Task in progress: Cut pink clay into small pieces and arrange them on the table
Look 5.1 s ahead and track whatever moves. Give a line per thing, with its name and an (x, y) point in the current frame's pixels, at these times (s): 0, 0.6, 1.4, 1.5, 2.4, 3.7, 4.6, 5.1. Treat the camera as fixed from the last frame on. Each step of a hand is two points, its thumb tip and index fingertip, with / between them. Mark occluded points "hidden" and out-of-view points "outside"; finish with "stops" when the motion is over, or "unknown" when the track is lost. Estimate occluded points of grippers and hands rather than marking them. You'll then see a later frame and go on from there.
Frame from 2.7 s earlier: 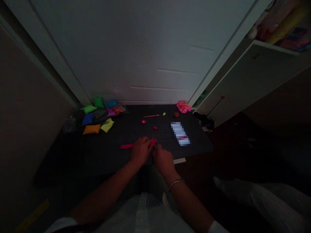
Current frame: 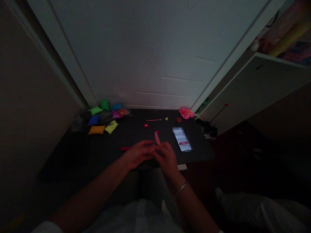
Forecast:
pink plastic knife: (157, 139) (157, 142) (167, 131) (163, 127) (158, 126) (155, 130) (155, 136) (154, 136)
small pink clay piece: (154, 150) (153, 151) (153, 135) stops
left hand: (154, 149)/(153, 143) (153, 150)/(152, 144) (153, 138)/(152, 134) (153, 139)/(151, 134) (151, 135)/(152, 134) (152, 134)/(152, 133) (149, 139)/(150, 134) (151, 140)/(150, 133)
right hand: (152, 153)/(152, 147) (151, 154)/(151, 149) (164, 138)/(163, 135) (163, 135)/(160, 131) (156, 134)/(156, 132) (156, 134)/(153, 132) (155, 142)/(157, 140) (155, 140)/(154, 141)

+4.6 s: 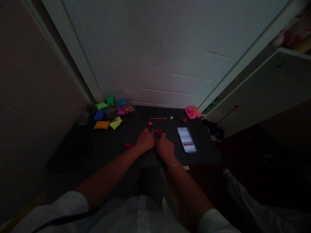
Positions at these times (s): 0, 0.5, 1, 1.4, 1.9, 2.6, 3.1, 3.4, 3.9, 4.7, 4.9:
pink plastic knife: (158, 134) (157, 135) (158, 134) (158, 134) (159, 135) (163, 146) (158, 149) (158, 149) (157, 150) stops
left hand: (153, 137)/(154, 132) (155, 138)/(154, 131) (154, 138)/(154, 131) (154, 138)/(154, 131) (152, 136)/(154, 133) (150, 145)/(152, 141) (152, 149)/(155, 146) (155, 147)/(155, 146) stops
right hand: (159, 140)/(160, 138) (159, 139)/(158, 140) (160, 138)/(159, 140) (160, 139)/(158, 141) (160, 140)/(159, 141) (166, 152)/(164, 153) (159, 159)/(158, 152) stops

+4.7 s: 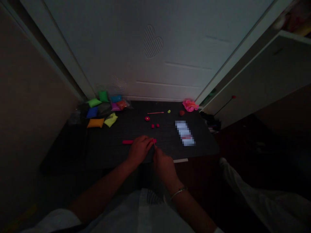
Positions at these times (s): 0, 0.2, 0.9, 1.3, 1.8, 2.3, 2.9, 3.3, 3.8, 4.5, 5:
pink plastic knife: (155, 146) (155, 146) (155, 145) (155, 146) (155, 145) (156, 142) (154, 143) (167, 135) (161, 131) (154, 139) (154, 140)
small pink clay piece: hidden hidden hidden hidden hidden (157, 139) (156, 139) (156, 139) (155, 140) (152, 154) (152, 156)
left hand: (153, 143)/(154, 140) (153, 143)/(154, 141) (154, 143)/(154, 141) (153, 143)/(153, 142) (153, 143)/(153, 141) (152, 143)/(152, 141) (151, 143)/(151, 141) (149, 142)/(149, 138) (144, 137)/(146, 133) (153, 155)/(154, 155) (149, 156)/(152, 157)
right hand: (156, 154)/(155, 149) (156, 155)/(154, 148) (157, 154)/(154, 149) (157, 155)/(154, 149) (158, 156)/(155, 151) (159, 153)/(157, 148) (158, 154)/(156, 147) (164, 145)/(162, 140) (156, 143)/(155, 139) (150, 158)/(147, 150) (149, 163)/(148, 150)

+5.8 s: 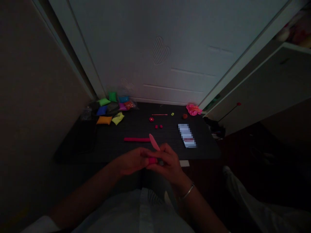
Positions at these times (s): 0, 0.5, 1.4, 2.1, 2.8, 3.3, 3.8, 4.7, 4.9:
pink plastic knife: (155, 143) (154, 145) (154, 145) (169, 135) (171, 135) (171, 135) (171, 135) (160, 141) (160, 141)
small pink clay piece: (153, 161) (151, 161) (153, 159) (148, 133) (151, 128) stops
left hand: (151, 164)/(158, 163) (149, 164)/(154, 162) (153, 162)/(155, 160) (150, 136)/(150, 135) (151, 131)/(151, 127) (154, 128)/(154, 126) (153, 127)/(154, 126) (148, 132)/(147, 130) (154, 129)/(152, 124)
right hand: (148, 169)/(147, 153) (148, 170)/(148, 156) (151, 163)/(148, 154) (160, 148)/(162, 139) (165, 143)/(165, 139) (166, 143)/(165, 139) (166, 144)/(165, 139) (163, 147)/(164, 147) (164, 146)/(165, 147)

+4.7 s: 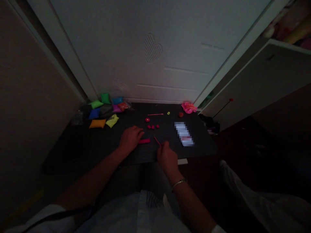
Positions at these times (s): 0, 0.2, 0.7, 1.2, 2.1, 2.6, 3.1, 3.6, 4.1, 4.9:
long pink clay roll: (142, 142) (142, 142) (142, 142) (142, 142) (142, 142) (142, 142) (137, 139) (137, 140) (133, 141) (131, 142)
pink plastic knife: (157, 141) (157, 141) (157, 141) (149, 143) (150, 144) (149, 145) (149, 143) (149, 140) (150, 147) (163, 136)
left hand: (144, 133)/(143, 131) (151, 130)/(148, 125) (148, 129)/(149, 121) (146, 142)/(148, 141) (148, 141)/(148, 140) (147, 141)/(148, 139) (147, 143)/(148, 139) (147, 142)/(148, 139) (145, 142)/(145, 139) (148, 143)/(152, 137)
right hand: (161, 148)/(161, 148) (162, 147)/(162, 148) (160, 147)/(161, 150) (151, 152)/(151, 152) (152, 153)/(151, 153) (153, 154)/(150, 153) (153, 152)/(151, 151) (152, 148)/(151, 147) (156, 158)/(154, 158) (166, 145)/(165, 139)

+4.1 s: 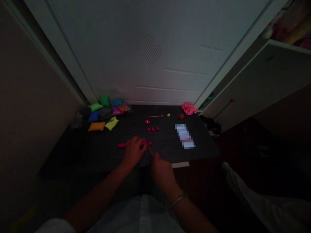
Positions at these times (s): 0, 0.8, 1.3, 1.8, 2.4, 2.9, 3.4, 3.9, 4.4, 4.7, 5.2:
pink plastic knife: (150, 150) (163, 138) (163, 135) (157, 139) (155, 139) (156, 140) (157, 141) (159, 138) (156, 141) (155, 142) (154, 144)
small pink clay piece: (150, 143) (150, 143) (153, 142) (152, 149) (152, 153) (153, 155) (153, 155) (153, 155) (151, 157) stops
left hand: (146, 145)/(145, 141) (148, 146)/(152, 140) (152, 143)/(153, 141) (151, 148)/(153, 144) (149, 151)/(154, 149) (149, 153)/(155, 149) (150, 154)/(155, 150) (150, 152)/(153, 149) (149, 154)/(149, 145) (151, 157)/(149, 144) (151, 158)/(148, 144)
right hand: (156, 161)/(154, 161) (166, 147)/(165, 141) (156, 149)/(157, 139) (153, 154)/(151, 144) (150, 158)/(148, 151) (150, 160)/(148, 151) (150, 160)/(150, 150) (150, 160)/(151, 146) (149, 160)/(149, 154) stops

